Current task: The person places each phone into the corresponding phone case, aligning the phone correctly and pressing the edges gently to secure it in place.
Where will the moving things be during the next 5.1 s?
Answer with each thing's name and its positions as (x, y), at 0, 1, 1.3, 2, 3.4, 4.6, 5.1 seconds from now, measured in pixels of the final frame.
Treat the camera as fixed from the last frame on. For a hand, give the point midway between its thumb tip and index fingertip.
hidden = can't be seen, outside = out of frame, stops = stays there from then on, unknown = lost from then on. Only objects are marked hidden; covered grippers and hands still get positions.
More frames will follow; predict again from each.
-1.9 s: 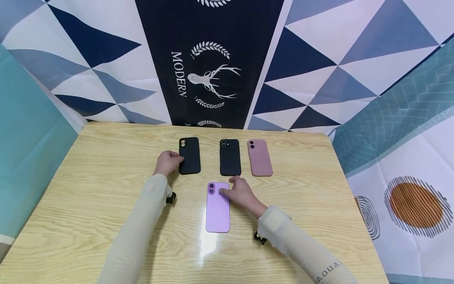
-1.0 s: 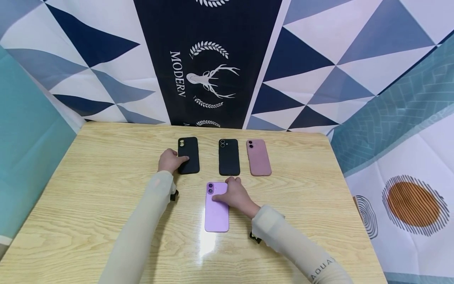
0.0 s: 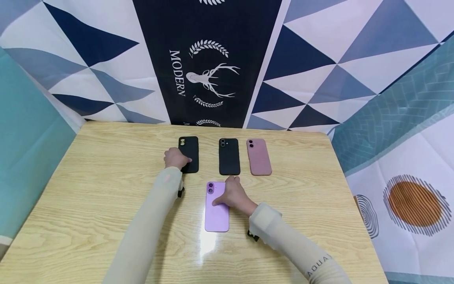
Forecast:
black phone case: (189, 155) (188, 154) (188, 155) (184, 157) (191, 157) (199, 163) (200, 165)
light purple phone: (217, 207) (215, 207) (216, 207) (219, 201) (224, 186) (223, 178) (220, 176)
left hand: (191, 156) (189, 155) (190, 158) (183, 157) (188, 159) (195, 164) (197, 166)
right hand: (228, 192) (226, 192) (228, 191) (230, 186) (236, 171) (235, 162) (232, 161)

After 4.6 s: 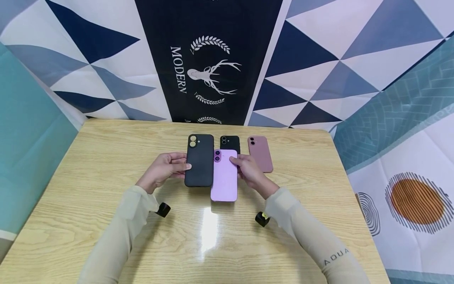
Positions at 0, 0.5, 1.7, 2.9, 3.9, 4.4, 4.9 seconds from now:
black phone case: (200, 160) (202, 163) (207, 167) (213, 169) (216, 168) stops
light purple phone: (224, 175) (222, 174) (222, 172) (220, 172) (216, 168) stops
left hand: (197, 162) (198, 163) (203, 167) (209, 169) (213, 170) stops
right hand: (236, 160) (233, 158) (234, 155) (235, 153) stops

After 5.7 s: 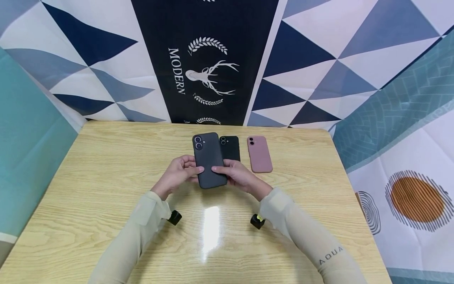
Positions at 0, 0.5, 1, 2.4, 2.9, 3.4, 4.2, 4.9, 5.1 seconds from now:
black phone case: (209, 160) (208, 157) (208, 156) (208, 164) (205, 155) (204, 153) (202, 150) stops
light purple phone: (209, 160) (208, 157) (208, 156) (208, 164) (205, 155) (204, 153) (202, 150) stops
left hand: (209, 166) (209, 164) (210, 164) (196, 155) (192, 151) (190, 151) stops
right hand: (220, 166) (221, 163) (223, 161) (226, 160) (226, 172) (228, 170) (233, 168) (232, 167) (226, 166)

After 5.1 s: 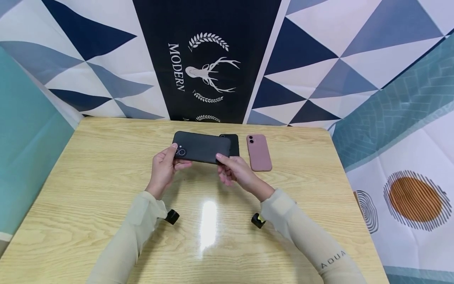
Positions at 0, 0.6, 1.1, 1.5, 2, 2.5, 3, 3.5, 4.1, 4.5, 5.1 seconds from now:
black phone case: (201, 148) (202, 146) (204, 148) (205, 152) (206, 151) (208, 152) (208, 144) (208, 140) (206, 140) (205, 144) (213, 155)
light purple phone: (201, 148) (202, 146) (204, 148) (205, 152) (206, 151) (208, 152) (208, 144) (208, 140) (206, 140) (205, 144) (213, 155)
left hand: (188, 147) (189, 147) (190, 143) (193, 146) (193, 147) (194, 144) (209, 154) (210, 146) (207, 144) (205, 145) (213, 151)
right hand: (226, 165) (223, 162) (229, 161) (230, 162) (231, 150) (231, 149) (231, 143) (227, 143) (227, 146) (229, 144) (235, 138)

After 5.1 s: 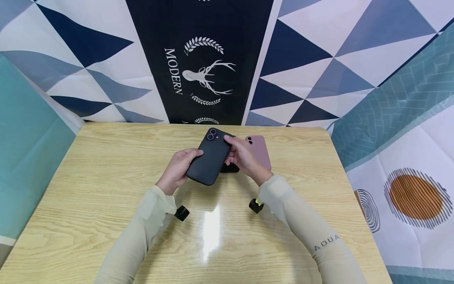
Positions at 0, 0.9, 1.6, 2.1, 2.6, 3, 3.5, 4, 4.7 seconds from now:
black phone case: (210, 156) (213, 146) (208, 142) (208, 141) (210, 139) (211, 140) (219, 139) (218, 137) (223, 134)
light purple phone: (210, 156) (213, 146) (208, 142) (208, 141) (210, 139) (211, 140) (219, 139) (218, 137) (223, 134)
left hand: (211, 152) (204, 147) (197, 142) (196, 140) (199, 139) (200, 139) (206, 140) (204, 140) (212, 148)
right hand: (232, 139) (240, 137) (239, 142) (241, 144) (243, 143) (241, 145) (221, 153) (218, 152) (220, 143)

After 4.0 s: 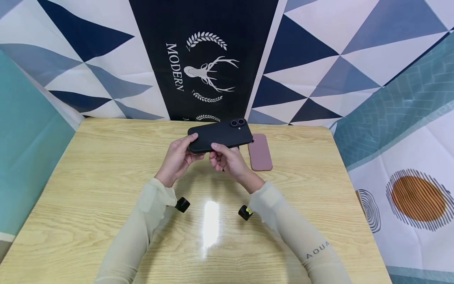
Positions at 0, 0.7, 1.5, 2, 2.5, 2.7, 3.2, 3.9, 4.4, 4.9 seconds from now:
black phone case: (220, 136) (226, 132) (223, 132) (217, 138) (208, 141) (202, 139) (198, 143) (197, 145) (197, 148) (197, 150)
light purple phone: (220, 136) (226, 132) (223, 132) (217, 138) (208, 141) (202, 139) (198, 143) (197, 145) (197, 148) (197, 150)
left hand: (206, 138) (214, 147) (216, 149) (205, 141) (201, 148) (198, 147) (194, 151) (193, 154) (187, 152) (182, 152)
right hand: (220, 151) (222, 142) (222, 140) (224, 148) (219, 150) (220, 146) (214, 149) (215, 149) (215, 151) (213, 154)

